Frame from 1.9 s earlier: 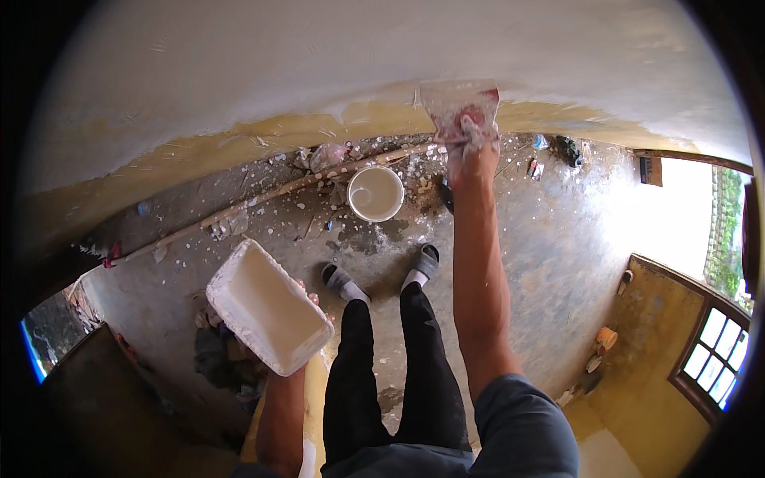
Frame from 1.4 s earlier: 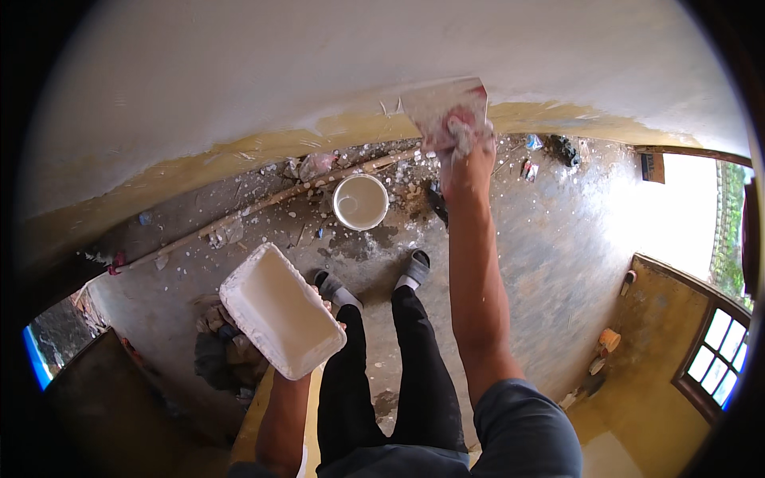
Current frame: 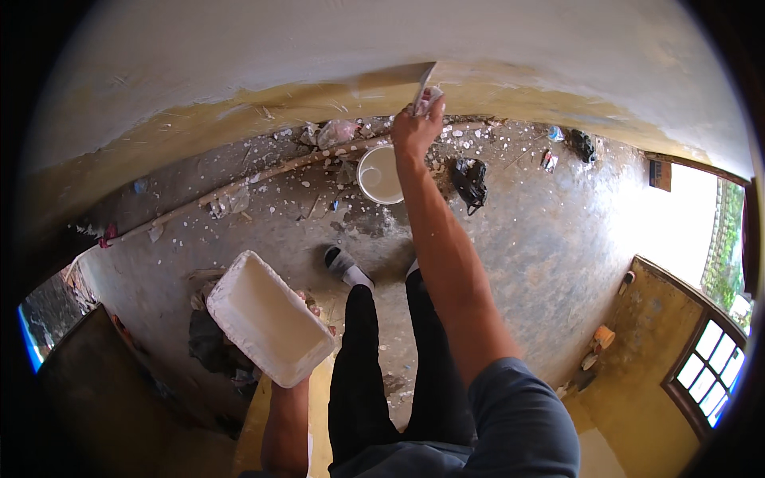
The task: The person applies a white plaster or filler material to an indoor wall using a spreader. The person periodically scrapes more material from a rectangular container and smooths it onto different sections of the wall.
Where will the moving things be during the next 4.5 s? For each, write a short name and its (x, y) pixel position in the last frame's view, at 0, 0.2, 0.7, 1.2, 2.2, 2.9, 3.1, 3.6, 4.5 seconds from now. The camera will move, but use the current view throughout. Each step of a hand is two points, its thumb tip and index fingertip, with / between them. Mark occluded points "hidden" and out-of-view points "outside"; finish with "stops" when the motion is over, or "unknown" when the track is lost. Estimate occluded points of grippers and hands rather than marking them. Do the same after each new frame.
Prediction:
plaster-coated red spreader: (423, 87) (381, 99) (400, 88) (430, 102) (483, 121) (452, 131) (417, 132) (440, 112) (360, 127)
rectangular plaster container: (271, 319) (259, 317) (268, 313) (283, 320) (333, 307) (356, 298) (343, 300) (341, 277) hidden
left hand: (254, 332)/(278, 289) (245, 330)/(269, 289) (253, 325)/(276, 285) (268, 333)/(290, 293) (311, 326)/(337, 280) (341, 310)/(368, 274) (329, 310)/(352, 277) (328, 289)/(349, 259) unknown
right hand: (412, 105)/(431, 90) (389, 114)/(397, 102) (404, 89)/(404, 83) (431, 103)/(432, 102) (488, 119)/(487, 118) (463, 136)/(466, 130) (423, 133)/(421, 131) (425, 116)/(430, 113) (355, 126)/(354, 126)

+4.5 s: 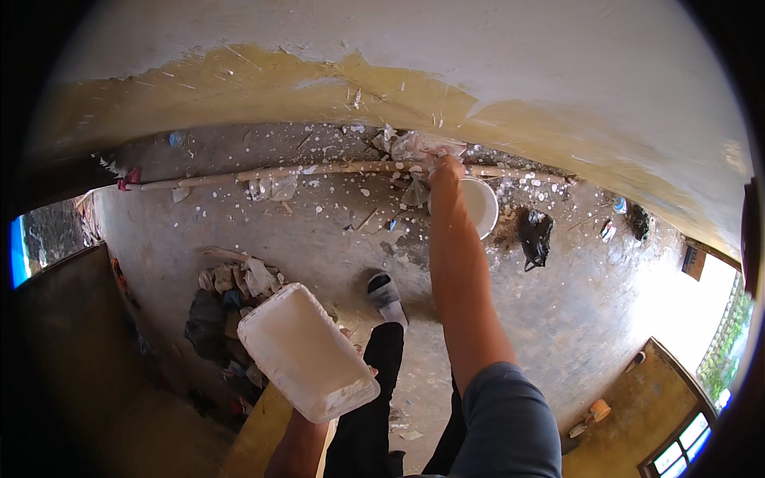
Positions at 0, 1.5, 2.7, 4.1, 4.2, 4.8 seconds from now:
plaster-coated red spreader: (440, 149) (572, 131) (634, 196) (518, 123) (532, 153) (549, 187)
rectangular plaster container: hidden (289, 370) (370, 374) (346, 383) (348, 385) (369, 378)
right hand: (435, 147)/(432, 146) (551, 149)/(549, 151) (628, 188)/(622, 183) (528, 142)/(540, 134) (538, 162)/(546, 154) (548, 187)/(552, 182)

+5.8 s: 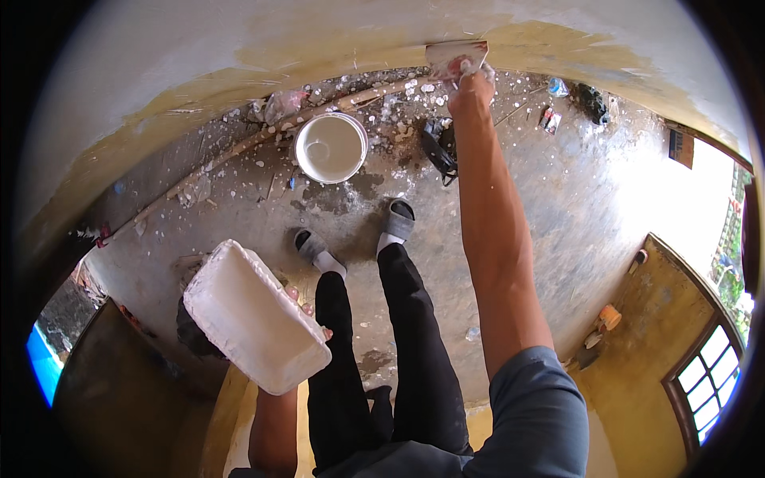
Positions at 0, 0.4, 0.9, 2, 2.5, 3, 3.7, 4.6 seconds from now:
plaster-coated red spreader: (457, 59) (341, 3) (410, 107) (470, 311) (594, 332) hidden hidden hidden
rectangular plaster container: (257, 317) (230, 337) (198, 355) (191, 376) (173, 445) hidden hidden hidden
left hand: (237, 327)/(263, 287) (215, 353)/(230, 315) (179, 366)/(187, 330) (178, 383)/(190, 360) (137, 434)/(140, 426) unknown
right hand: (466, 62)/(474, 64) (309, 37)/(336, 18) (413, 104)/(412, 101) (484, 324)/(487, 319) (601, 351)/(607, 334) unknown

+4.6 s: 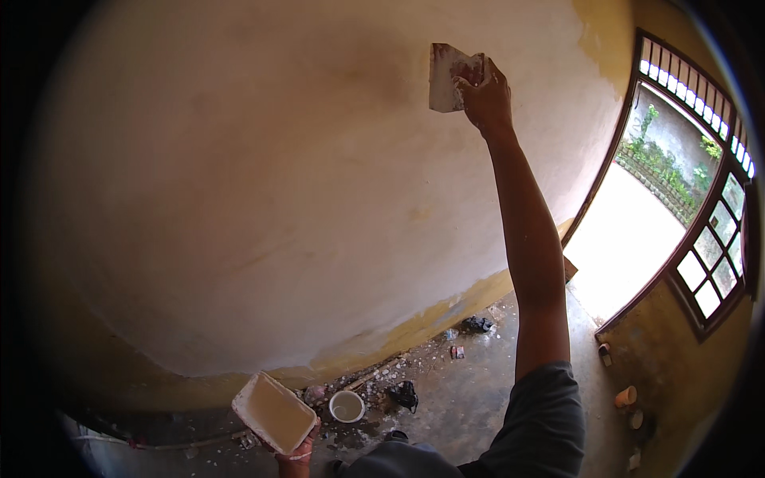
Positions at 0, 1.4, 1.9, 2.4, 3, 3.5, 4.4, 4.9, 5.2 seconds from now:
plaster-coated red spreader: (453, 78) (340, 76) (457, 87) (360, 98) (424, 70) (314, 96) (463, 33) (496, 57) (456, 32)
left hand: (256, 424)/(274, 401) (247, 431)/(258, 404) (249, 437)/(261, 414) unknown
right hand: (458, 78)/(465, 64) (357, 93)/(359, 81) (453, 88)/(461, 86) (364, 121)/(364, 104) (425, 75)/(427, 75) (323, 123)/(327, 115) (469, 56)/(463, 42) (502, 53)/(511, 51) (456, 40)/(458, 40)

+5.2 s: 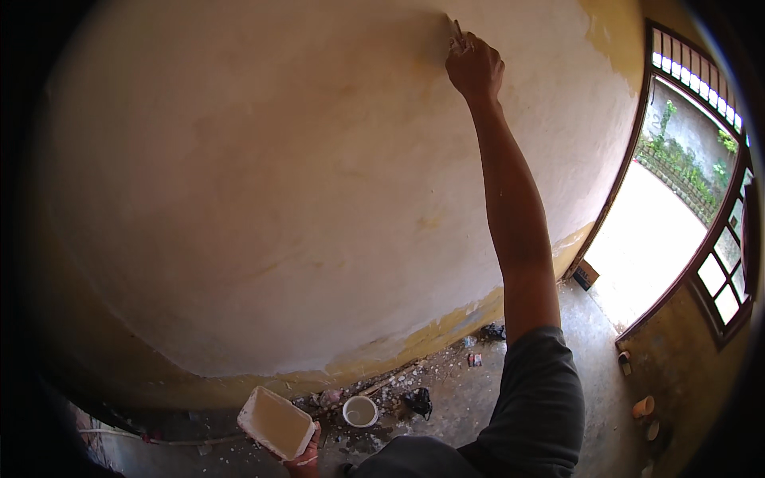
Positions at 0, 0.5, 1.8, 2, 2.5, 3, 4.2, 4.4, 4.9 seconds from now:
plaster-coated red spreader: (457, 35) (530, 53) (326, 352) (331, 349) (331, 351) (356, 339) (508, 79) (477, 62) (437, 80)
rectangular plaster container: (276, 423) (283, 419) (329, 378) (327, 374) (333, 371) (333, 370) (307, 383) (303, 387) (297, 393)
left hand: (257, 438)/(268, 409) (267, 432)/(281, 408) (299, 377)/(321, 350) (295, 374)/(316, 347) (302, 371)/(324, 345) (298, 371)/(318, 343) (287, 393)/(310, 369) (285, 397)/(307, 371) (279, 404)/(296, 377)
right hand: (457, 43)/(461, 43) (525, 58)/(528, 51) (331, 359)/(320, 327) (336, 351)/(325, 319) (333, 357)/(322, 326) (359, 334)/(358, 305) (511, 78)/(520, 74) (482, 55)/(491, 55) (450, 91)/(451, 77)

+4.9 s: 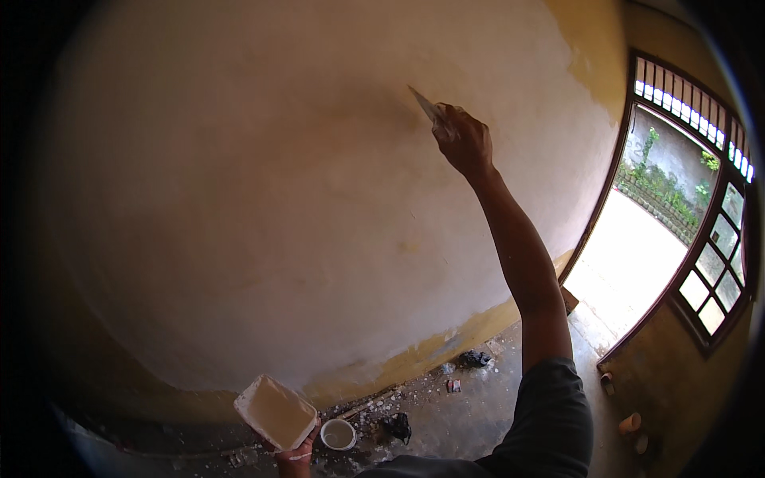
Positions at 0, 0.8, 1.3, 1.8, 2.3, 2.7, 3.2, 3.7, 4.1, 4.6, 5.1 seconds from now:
plaster-coated red spreader: (428, 109) (458, 138) (495, 112) (469, 124) (505, 154) (452, 138) (505, 128) (350, 280) (276, 404) (266, 410) (304, 394)
left hand: (258, 422)/(276, 396) (254, 428)/(272, 403) (260, 428)/(281, 404) (260, 427)/(280, 405) (261, 425)/(281, 402) (257, 428)/(278, 404) (265, 429)/(282, 406) (262, 432)/(276, 403) (250, 418)/(264, 393) (240, 414)/(259, 394) (241, 405)/(263, 384)
right hand: (440, 120)/(441, 107) (474, 147)/(476, 136) (496, 110)/(501, 113) (465, 143)/(465, 128) (505, 151)/(511, 152) (450, 160)/(456, 151) (504, 134)/(509, 130) (367, 280)/(370, 260) (286, 409)/(276, 382) (271, 415)/(270, 384) (309, 398)/(314, 367)

